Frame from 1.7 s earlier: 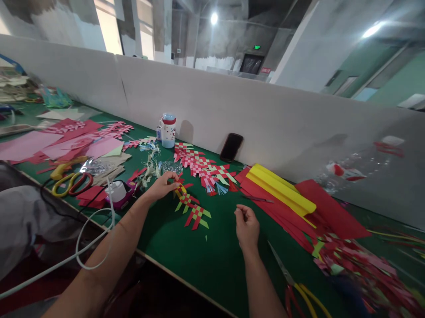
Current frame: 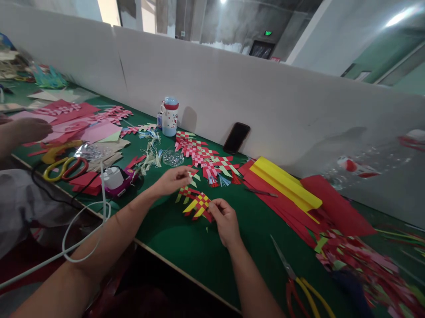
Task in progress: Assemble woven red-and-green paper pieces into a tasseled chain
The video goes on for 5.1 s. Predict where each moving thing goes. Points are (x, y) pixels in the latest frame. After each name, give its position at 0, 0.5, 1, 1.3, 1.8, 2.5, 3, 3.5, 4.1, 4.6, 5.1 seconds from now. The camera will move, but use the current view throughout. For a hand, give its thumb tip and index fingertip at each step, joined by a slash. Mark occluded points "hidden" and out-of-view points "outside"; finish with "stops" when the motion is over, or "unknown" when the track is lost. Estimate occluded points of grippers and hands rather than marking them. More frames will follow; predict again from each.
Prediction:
large red and pale-green woven paper piece: (192, 174) (189, 175) (176, 163) (170, 176) (174, 176) (190, 191) stops
red and yellow woven paper piece: (201, 203) (215, 204) (217, 226) (220, 239) (220, 239) (220, 239) (220, 239) (221, 239) (223, 236) stops
small red and green woven paper piece: (186, 193) (186, 193) (186, 193) (186, 193) (194, 194) (242, 198) (235, 201) (239, 202) stops
scissors with red and yellow handles: (294, 277) (294, 277) (294, 277) (294, 277) (294, 277) (294, 277) (294, 277) (294, 277) (294, 277) (299, 278) (327, 270)
left hand: (190, 181)/(193, 174) (187, 176)/(181, 173) (174, 157)/(170, 158) (168, 166)/(164, 166) (171, 174)/(166, 168) (183, 185)/(184, 174) (206, 228)/(206, 228) (220, 228)/(221, 237) (225, 255)/(237, 257) (184, 221)/(189, 213) (185, 222)/(190, 212)
right hand: (210, 202)/(210, 207) (227, 200)/(225, 207) (224, 213)/(226, 221) (207, 200)/(206, 194) (195, 196)/(195, 192) (247, 194)/(249, 191) (239, 216)/(235, 206) (251, 250)/(245, 238) (364, 259)/(354, 253) (292, 297)/(295, 277) (330, 286)/(328, 273)

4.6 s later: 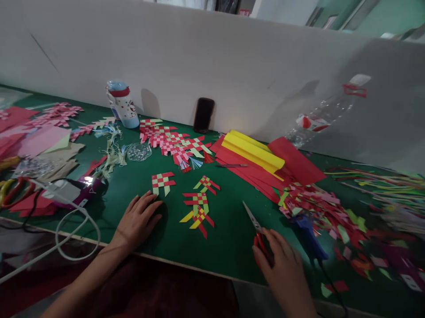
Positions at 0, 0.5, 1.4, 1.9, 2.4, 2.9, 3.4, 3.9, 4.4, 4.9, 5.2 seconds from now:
red and yellow woven paper piece: (199, 216) (199, 216) (216, 203) (234, 204) (234, 204) (234, 204) (234, 204) (234, 204) (235, 205) (238, 204) (237, 218)
small red and green woven paper piece: (206, 183) (206, 183) (206, 183) (206, 183) (208, 177) (208, 190) (207, 189) (213, 209) (214, 208) (212, 214) (207, 206)
medium red and green woven paper piece: (199, 201) (199, 201) (209, 196) (194, 205) (195, 213) (195, 213) (197, 213) (188, 205) stops
scissors with red and yellow handles: (260, 232) (284, 218) (287, 220) stops
left hand: (158, 213)/(162, 203) (158, 213)/(162, 202) (163, 216)/(167, 203) (162, 215)/(167, 201) (161, 215)/(165, 199) (181, 213)/(191, 206) (186, 224)/(195, 213) (180, 217)/(187, 204) (217, 249)/(223, 224) (217, 263)/(222, 232) (212, 249)/(217, 223)
right hand: (256, 248)/(260, 231) (287, 229)/(287, 220) (218, 225)/(215, 220) (184, 230)/(181, 219) (210, 182)/(211, 174) (217, 194)/(215, 188) (218, 206)/(210, 198) (241, 230)/(235, 218) (245, 231)/(239, 220) (251, 225)/(246, 213) (241, 230)/(236, 225)

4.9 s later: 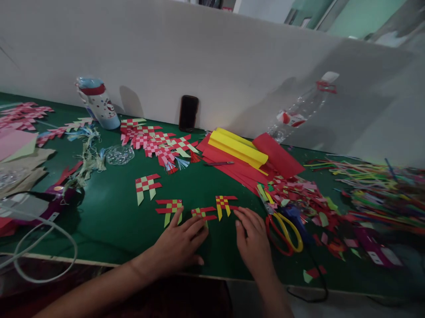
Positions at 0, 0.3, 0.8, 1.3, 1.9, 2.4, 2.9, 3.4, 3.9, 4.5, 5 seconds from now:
red and yellow woven paper piece: (223, 203) (222, 218) (219, 218) (187, 212) (190, 211) (182, 210) (172, 210) (155, 209) stops
small red and green woven paper piece: (199, 214) (194, 206) (190, 204) stops
medium red and green woven paper piece: (173, 207) (173, 207) (173, 207) (173, 207) (173, 207) (175, 206) (174, 206) (162, 203) (155, 200) stops
left hand: (205, 264)/(210, 232) (200, 250)/(205, 223) (150, 208)/(160, 198) (136, 202)/(147, 190) (140, 190)/(148, 180) (132, 192)/(140, 182) (135, 200)/(142, 187) (139, 202)/(148, 191) stops
right hand: (237, 222)/(232, 211) (228, 228)/(223, 223) (225, 218)/(221, 208) (200, 209)/(193, 202) (205, 209)/(199, 196) (179, 206)/(180, 201) (180, 201)/(177, 197) (160, 194)/(153, 187) (152, 191)/(147, 188) (160, 192)/(157, 185) (160, 216)/(156, 203)

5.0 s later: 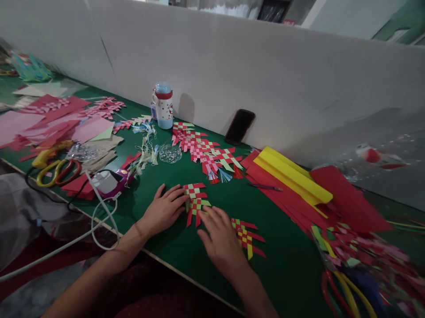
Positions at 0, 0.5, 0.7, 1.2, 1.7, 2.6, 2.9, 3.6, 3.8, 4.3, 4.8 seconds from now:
large red and pale-green woven paper piece: (193, 191) (191, 190) (189, 190) (188, 191) (188, 192) (194, 199) (195, 198) (196, 199) (196, 200) (198, 199) (200, 198)
medium red and green woven paper piece: (197, 206) (200, 212) (198, 210) (204, 216) (207, 222) (199, 216) (200, 217) (212, 217) (207, 215) stops
left hand: (182, 206)/(190, 198) (182, 205)/(190, 198) (181, 205)/(190, 199) (180, 213)/(188, 204) (179, 214)/(187, 202) (184, 216)/(193, 207) (182, 215)/(191, 205) (188, 222)/(194, 210) (189, 219)/(194, 210) (191, 217)/(196, 214) (200, 225)/(205, 214)
right hand: (202, 228)/(199, 212) (195, 239)/(193, 223) (194, 236)/(192, 220) (201, 232)/(196, 225) (201, 234)/(201, 226) (204, 209)/(199, 207) (205, 209)/(200, 210) (216, 208)/(213, 208) (214, 208)/(210, 208) (215, 210)/(211, 210) (214, 212)/(211, 212)

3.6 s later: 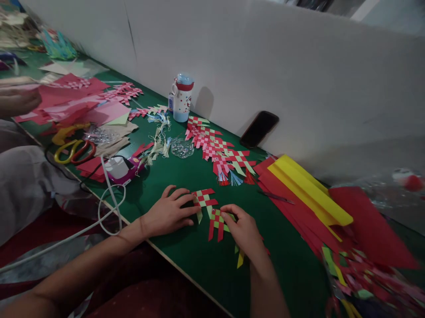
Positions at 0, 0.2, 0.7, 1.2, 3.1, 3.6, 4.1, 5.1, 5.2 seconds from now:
blue hot glue gun: (373, 314) (373, 314) (373, 314) (373, 314) outside outside outside hidden hidden
left hand: (192, 221)/(201, 209) (195, 217)/(200, 210) (197, 216)/(202, 213) (205, 226)/(211, 216) (185, 220)/(187, 221) (186, 218)/(187, 219) stops
right hand: (223, 211)/(219, 211) (221, 211)/(216, 210) (222, 213)/(218, 212) (220, 215)/(217, 214) outside unknown

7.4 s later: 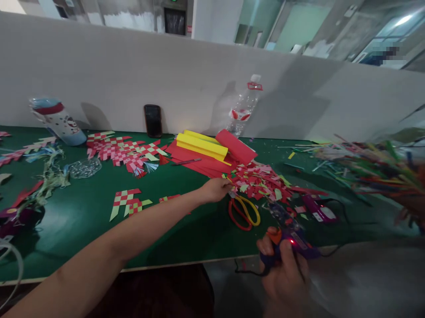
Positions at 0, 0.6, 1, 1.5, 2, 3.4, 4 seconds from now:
medium red and green woven paper piece: (135, 207) (135, 207) (135, 207) (135, 207) (135, 207) (139, 214) (123, 227)
blue hot glue gun: (290, 238) (234, 211) (253, 229) (260, 231) hidden (180, 202) (159, 223)
left hand: (234, 188)/(235, 190) (167, 161)/(169, 160) (212, 173)/(213, 176) (227, 173)/(238, 166) (118, 191)/(122, 188) (128, 209)/(131, 210) (106, 239)/(114, 232)
right hand: (283, 236)/(276, 233) (228, 220)/(224, 219) (247, 227)/(245, 227) (250, 232)/(250, 231) unknown

